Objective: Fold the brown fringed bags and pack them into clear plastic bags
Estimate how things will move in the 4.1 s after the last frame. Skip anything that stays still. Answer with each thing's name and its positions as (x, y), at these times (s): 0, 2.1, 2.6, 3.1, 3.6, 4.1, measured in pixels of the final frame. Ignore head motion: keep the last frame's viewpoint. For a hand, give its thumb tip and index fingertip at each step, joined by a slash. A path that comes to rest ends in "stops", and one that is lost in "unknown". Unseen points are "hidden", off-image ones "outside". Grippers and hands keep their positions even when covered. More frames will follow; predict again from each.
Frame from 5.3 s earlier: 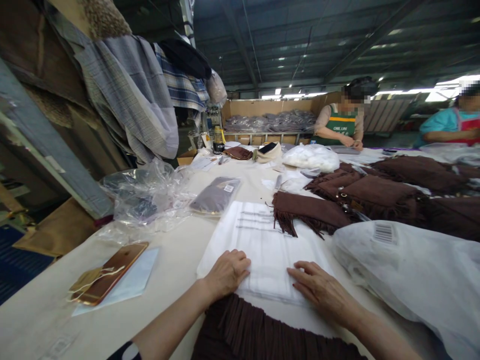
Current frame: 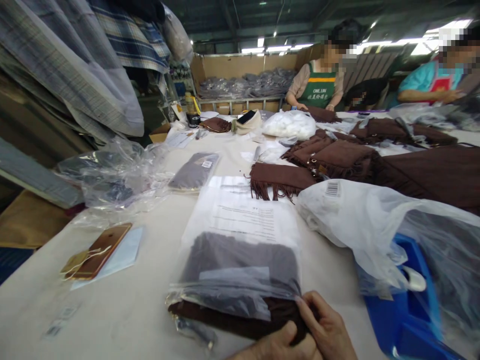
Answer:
brown fringed bag: (239, 285) (239, 274) (238, 268) (236, 263) (233, 241) (224, 234)
clear plastic bag: (240, 250) (247, 251) (247, 243) (240, 241) (234, 234) (228, 232)
left hand: outside/(312, 350) (201, 310)/(210, 291) (168, 294)/(177, 278) (165, 282)/(176, 287) (173, 319)/(185, 322) (164, 310)/(170, 307)

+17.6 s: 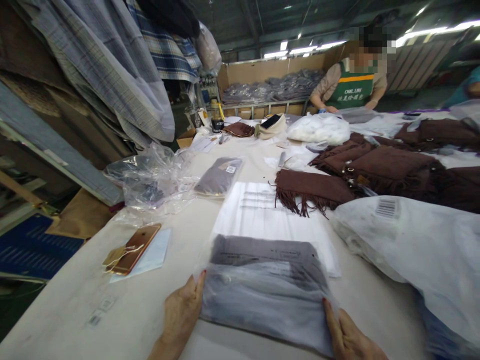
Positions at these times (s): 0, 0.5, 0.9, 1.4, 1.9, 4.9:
clear plastic bag: (266, 292) (260, 288) (261, 286) (259, 284) (259, 283) (257, 287)
left hand: (189, 285)/(200, 278) (262, 311)/(272, 285) (265, 304)/(272, 272) (264, 302)/(275, 274) (262, 298)/(279, 281) (267, 308)/(278, 281)

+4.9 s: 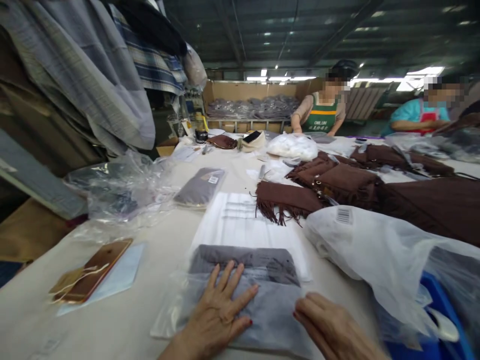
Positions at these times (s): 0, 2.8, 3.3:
clear plastic bag: (239, 298) hidden (252, 299)

